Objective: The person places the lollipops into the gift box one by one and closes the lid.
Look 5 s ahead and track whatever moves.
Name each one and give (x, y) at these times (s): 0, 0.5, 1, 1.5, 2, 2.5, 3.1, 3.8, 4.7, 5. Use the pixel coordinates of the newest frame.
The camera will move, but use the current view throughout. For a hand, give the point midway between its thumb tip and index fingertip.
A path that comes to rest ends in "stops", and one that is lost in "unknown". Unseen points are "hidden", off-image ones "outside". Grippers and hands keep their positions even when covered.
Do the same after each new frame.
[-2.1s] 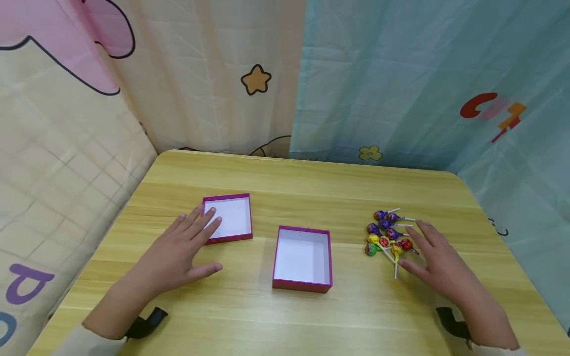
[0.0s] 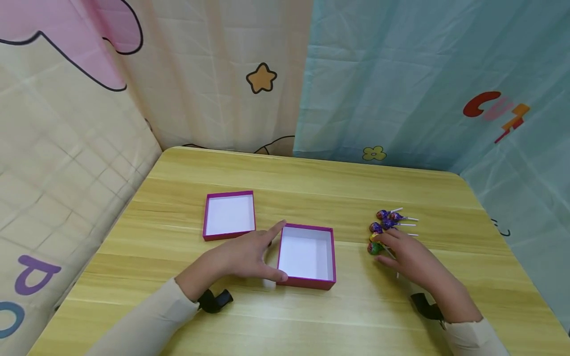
green lollipop: (375, 248) (375, 248) (375, 248) (374, 247) (371, 245) (370, 244) (367, 242) (371, 236) (356, 230) (346, 229)
right hand: (373, 252) (373, 252) (372, 254) (370, 251) (370, 250) (367, 252) (365, 249) (369, 242) (354, 236) (343, 235)

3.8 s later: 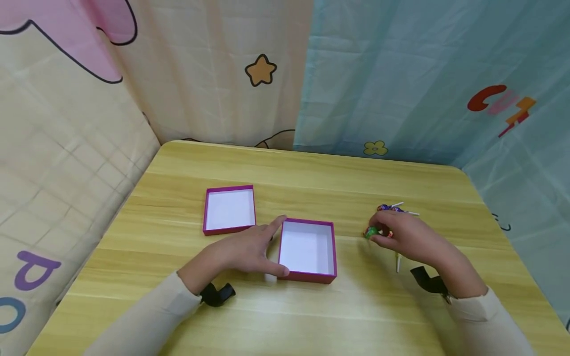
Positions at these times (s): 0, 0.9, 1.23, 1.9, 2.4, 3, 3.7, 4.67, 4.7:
green lollipop: (372, 232) (357, 226) (346, 226) (328, 224) (316, 231) (301, 245) (289, 258) (286, 270) (285, 270)
right hand: (370, 238) (355, 232) (344, 231) (326, 229) (313, 237) (298, 248) (287, 261) (287, 271) (287, 271)

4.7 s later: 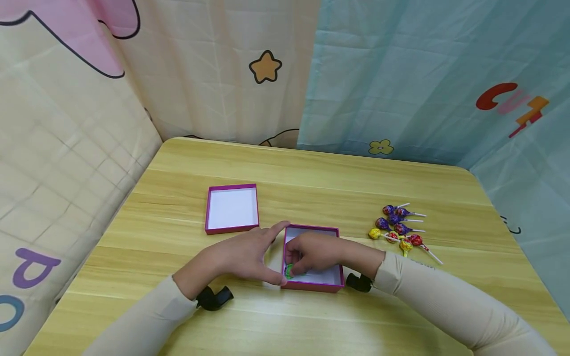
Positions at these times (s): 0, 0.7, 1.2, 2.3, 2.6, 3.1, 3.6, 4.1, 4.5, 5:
right hand: (291, 272) (290, 272) (291, 275) (310, 244) (322, 237) (342, 223) (355, 224) (364, 226) (370, 230) (369, 236)

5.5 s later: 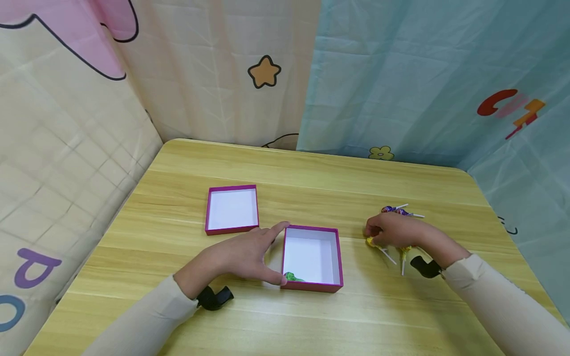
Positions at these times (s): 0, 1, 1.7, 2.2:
yellow lollipop: (371, 241) (361, 236) (351, 232) (340, 230)
right hand: (369, 242) (358, 239) (348, 236) (338, 234)

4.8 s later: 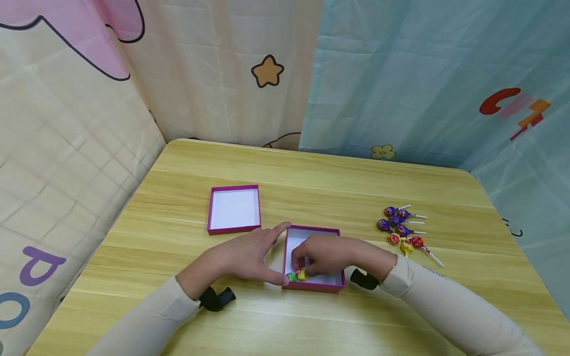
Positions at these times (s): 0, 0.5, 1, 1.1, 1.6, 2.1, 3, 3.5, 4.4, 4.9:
right hand: (301, 274) (299, 272) (302, 261) (304, 257) (337, 241) (381, 232) (410, 234) (408, 245) stops

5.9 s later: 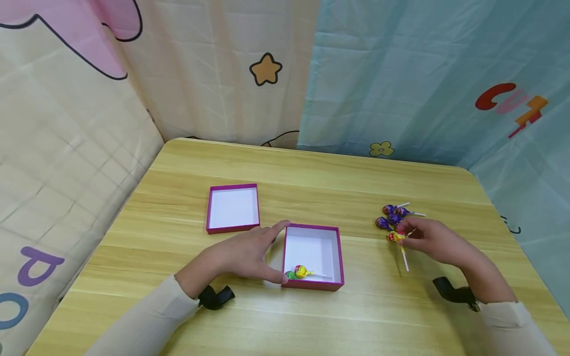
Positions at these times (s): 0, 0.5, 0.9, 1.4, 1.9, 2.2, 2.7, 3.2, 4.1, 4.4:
yellow lollipop: (398, 237) (385, 229) (369, 225) (348, 219) (334, 221) (328, 222) (317, 230) (302, 244) (293, 258) (292, 261)
right hand: (399, 240) (383, 233) (367, 230) (346, 223) (332, 225) (326, 226) (313, 233) (299, 247) (291, 262) (291, 263)

